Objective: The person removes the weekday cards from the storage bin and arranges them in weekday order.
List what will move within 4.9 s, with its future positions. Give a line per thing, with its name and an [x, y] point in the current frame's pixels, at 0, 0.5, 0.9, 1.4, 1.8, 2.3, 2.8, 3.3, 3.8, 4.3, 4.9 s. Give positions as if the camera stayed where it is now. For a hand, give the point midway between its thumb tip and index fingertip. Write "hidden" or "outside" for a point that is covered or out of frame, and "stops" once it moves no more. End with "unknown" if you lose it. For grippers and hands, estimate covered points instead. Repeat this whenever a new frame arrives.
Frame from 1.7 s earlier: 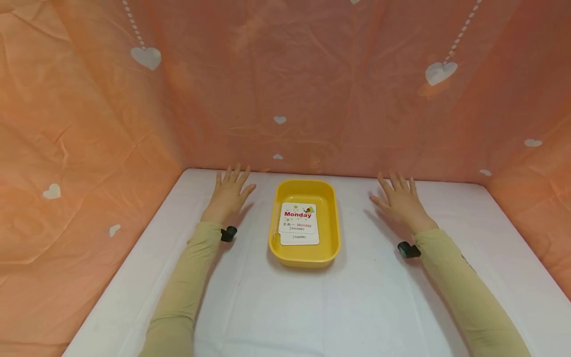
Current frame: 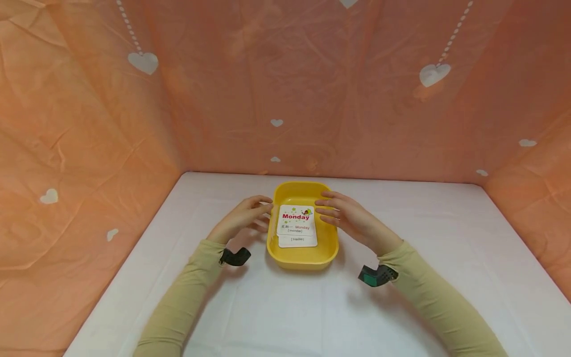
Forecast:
Monday card: [295, 220] [295, 220] [295, 220] [296, 220] [295, 219] [295, 219] [294, 216] [294, 216] [294, 216] [294, 217] [297, 208]
right hand: [320, 197] [310, 207] [307, 209] [308, 211] [306, 210] [307, 208] [304, 207] [306, 204] [304, 203] [303, 208] [307, 201]

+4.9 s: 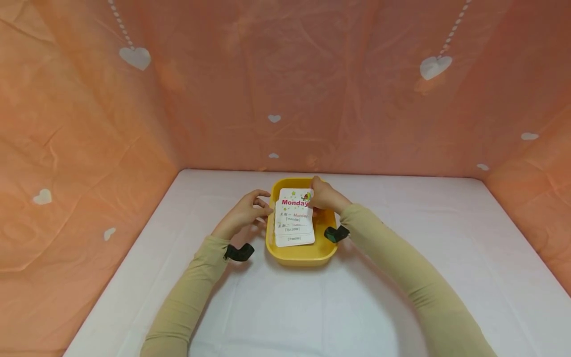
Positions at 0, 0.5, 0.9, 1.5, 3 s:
Monday card: [295, 205] [298, 202] [301, 201] [309, 187] [363, 188]
right hand: [306, 198] [309, 192] [310, 192] [320, 177] [375, 181]

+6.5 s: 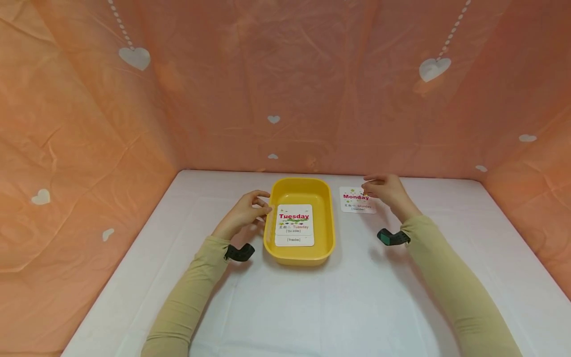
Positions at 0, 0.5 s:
right hand: [360, 182] [339, 175]

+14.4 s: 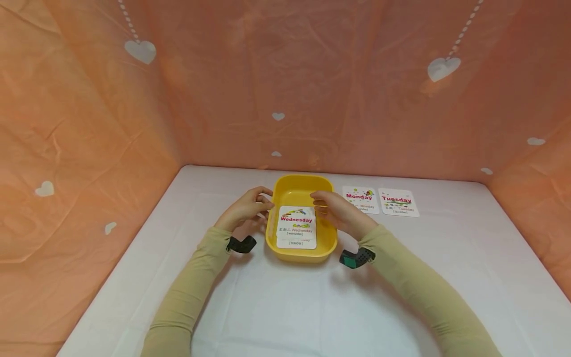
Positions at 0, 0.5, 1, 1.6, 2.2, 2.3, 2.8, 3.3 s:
right hand: [308, 197] [306, 199] [303, 201] [302, 202] [302, 203] [303, 203] [299, 214] [305, 207]

